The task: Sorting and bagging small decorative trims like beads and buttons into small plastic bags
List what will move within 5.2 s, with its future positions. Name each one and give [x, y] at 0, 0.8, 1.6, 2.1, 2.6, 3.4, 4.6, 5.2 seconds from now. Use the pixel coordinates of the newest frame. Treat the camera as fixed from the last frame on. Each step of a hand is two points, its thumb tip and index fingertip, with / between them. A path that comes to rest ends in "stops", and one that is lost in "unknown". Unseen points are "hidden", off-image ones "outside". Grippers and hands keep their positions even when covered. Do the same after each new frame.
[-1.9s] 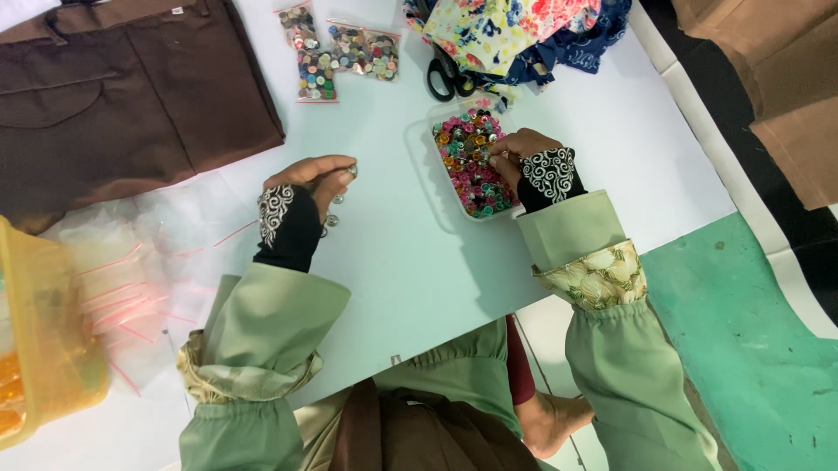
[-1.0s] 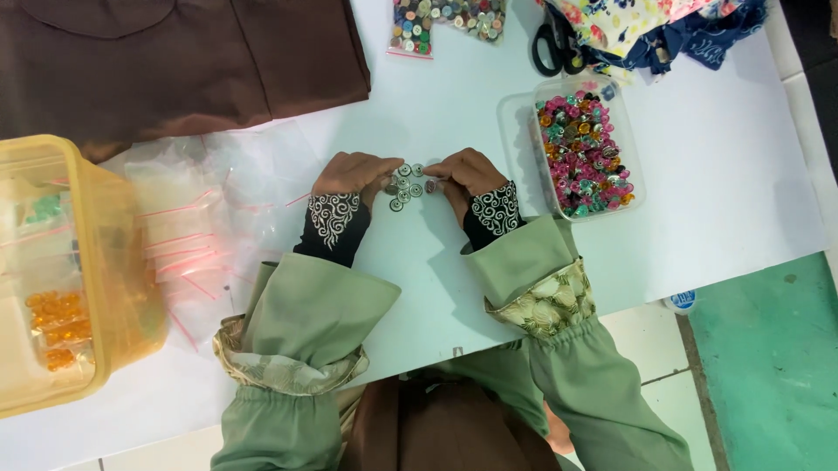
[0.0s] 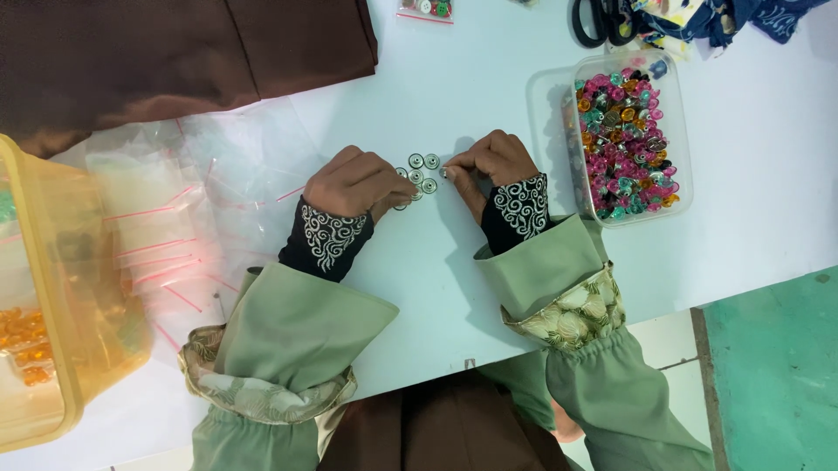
round dark-rimmed silver button: [431, 161] [431, 161] [431, 161] [416, 161] [443, 143] hidden hidden hidden
left hand: [411, 181]/[406, 189] [399, 175]/[394, 181] [376, 157]/[382, 156] [378, 154]/[385, 155] [375, 151]/[384, 155] [384, 175]/[400, 146] [644, 149]/[634, 128] [646, 149]/[630, 125]
right hand: [449, 161]/[448, 160] [427, 157]/[423, 143] [441, 167]/[427, 161] [413, 167]/[408, 172] [423, 179]/[419, 177] [416, 177]/[408, 174] [620, 187]/[630, 177] [685, 171]/[675, 168]

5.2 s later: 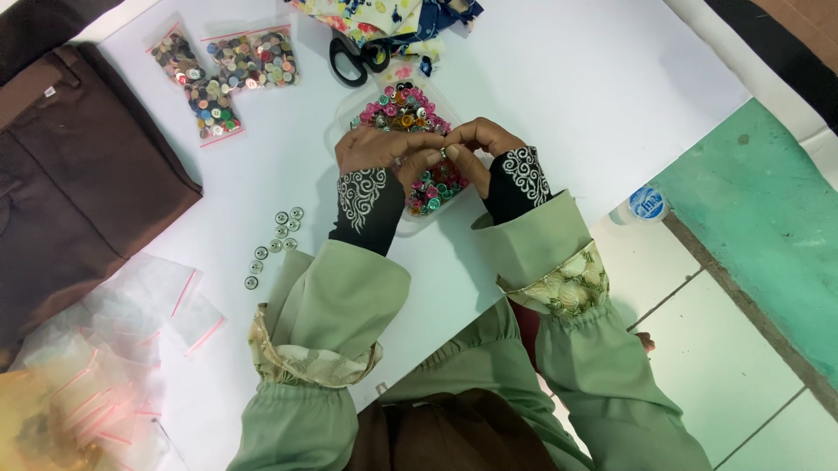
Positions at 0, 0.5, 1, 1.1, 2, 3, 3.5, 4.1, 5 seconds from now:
round dark-rimmed silver button: [445, 152] [376, 224] hidden hidden hidden hidden hidden hidden hidden
left hand: [438, 137]/[423, 123] [340, 231]/[322, 207] [250, 277]/[233, 257] [246, 272]/[231, 252] [271, 263]/[239, 241] [285, 266]/[261, 242] [272, 261]/[260, 252] [272, 265]/[267, 253] [272, 264]/[267, 256]
right hand: [453, 144]/[447, 146] [377, 215]/[374, 213] [275, 256]/[281, 255] [274, 250]/[270, 242] [287, 237]/[276, 232] [288, 261]/[262, 231] [289, 252]/[274, 230] [288, 228]/[284, 222] [271, 239]/[259, 237]

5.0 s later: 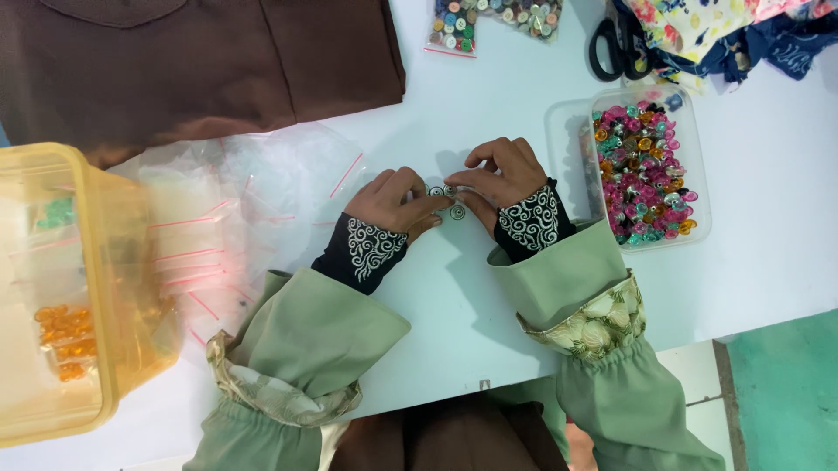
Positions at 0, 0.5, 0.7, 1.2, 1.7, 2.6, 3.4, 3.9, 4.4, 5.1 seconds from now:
small clear zip bag with red seal: [325, 166] [339, 182] [344, 188] [339, 182] [412, 187] [404, 194] [402, 202] [401, 205] [389, 188] [389, 199]
left hand: [440, 210]/[443, 200] [360, 162]/[351, 116] [357, 189]/[280, 105] [300, 157]/[292, 112] [350, 212]/[375, 156] [386, 199]/[398, 213] [403, 215]/[387, 212] [424, 239]/[408, 189] [398, 214]/[382, 170] [405, 206]/[399, 186]
right hand: [459, 187]/[453, 180] [446, 193]/[438, 178] [402, 207]/[391, 186] [345, 172]/[353, 172] [429, 191]/[424, 188] [425, 202]/[422, 204] [415, 215]/[407, 217] [417, 232]/[412, 227] [413, 213]/[407, 196] [398, 244]/[391, 210]

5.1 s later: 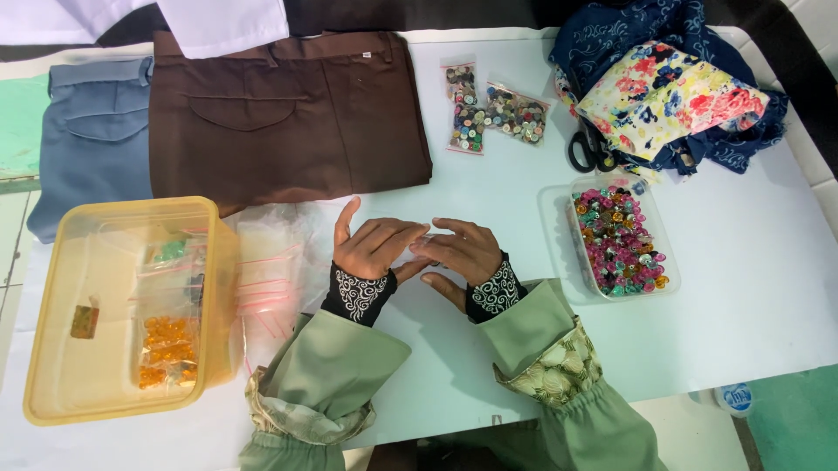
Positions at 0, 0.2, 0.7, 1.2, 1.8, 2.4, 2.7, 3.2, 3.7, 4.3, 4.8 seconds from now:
small clear zip bag with red seal: [414, 246] [409, 244] [405, 230] [415, 239] [421, 256] [416, 248] stops
left hand: [428, 244]/[424, 228] [423, 242]/[418, 224] [422, 242]/[408, 208] [431, 246]/[418, 213] [443, 260]/[435, 231] [443, 255]/[428, 222] [444, 247]/[430, 222] [448, 246]/[433, 222] stops
right hand: [421, 274]/[417, 248] [437, 260]/[429, 240] [436, 258]/[434, 256] [454, 237]/[450, 242] [454, 243]/[443, 253] [473, 235]/[483, 230] [470, 230]/[475, 234] [487, 237]/[483, 231] [483, 228]/[486, 227] [485, 222]/[487, 223] [486, 228]/[486, 230]

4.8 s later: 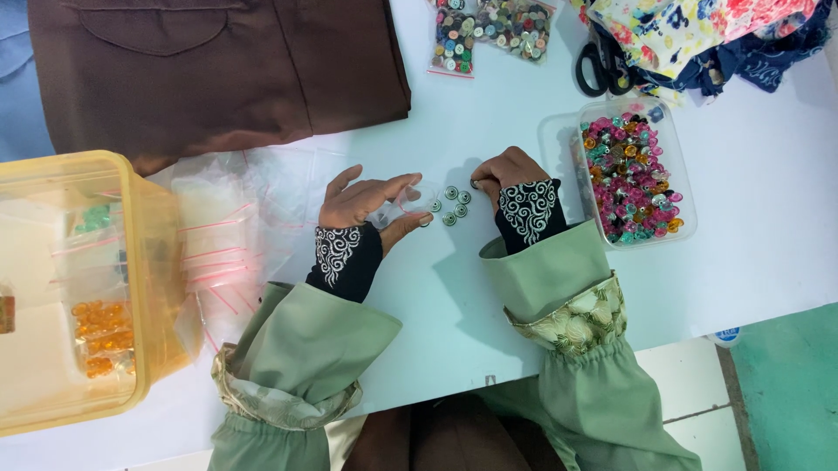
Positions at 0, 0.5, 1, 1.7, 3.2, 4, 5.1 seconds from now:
left hand: [437, 208]/[413, 180] [438, 222]/[421, 176] [436, 212]/[414, 172] [435, 214]/[408, 182] [424, 203]/[410, 167] [419, 211]/[401, 168] [411, 199]/[400, 155]
right hand: [475, 175]/[476, 177] [474, 180]/[472, 173] [457, 181]/[451, 168] [446, 190]/[441, 198] [443, 192]/[438, 178] [438, 200]/[434, 202] [442, 191]/[441, 180]

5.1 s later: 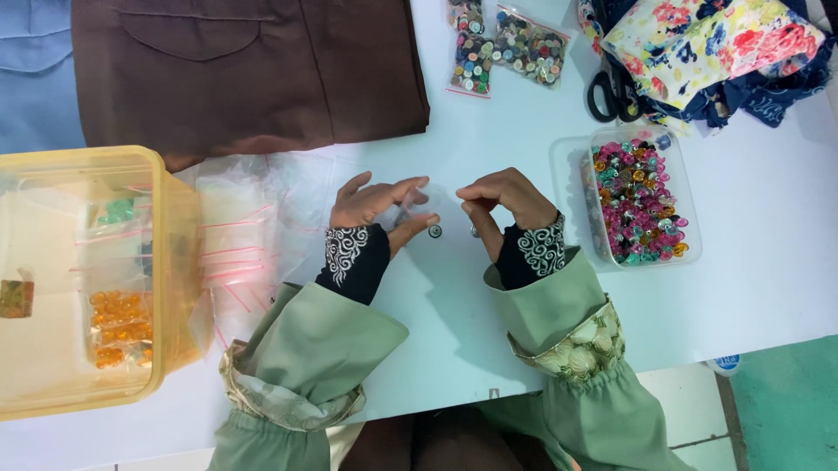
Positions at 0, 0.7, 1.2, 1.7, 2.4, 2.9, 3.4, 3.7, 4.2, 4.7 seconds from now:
small clear zip bag with red seal: [406, 208] [404, 206] [406, 206] [410, 210] [423, 219] [446, 210] [448, 212] [443, 222] [455, 207] [442, 221]
left hand: [429, 210]/[419, 167] [442, 209]/[419, 179] [443, 221]/[429, 179] [445, 215]/[424, 185] [454, 236]/[437, 185] [451, 242]/[447, 203] [455, 237]/[447, 204] [433, 234]/[433, 194] [461, 241]/[444, 190] [440, 235]/[435, 189]
right hand: [459, 203]/[459, 193] [453, 202]/[448, 203] [470, 226]/[472, 220] [469, 217]/[467, 217] [443, 227]/[445, 223] [468, 211]/[476, 173] [470, 201]/[469, 208] [442, 220]/[446, 218] [470, 199]/[464, 200] [468, 203]/[474, 185]

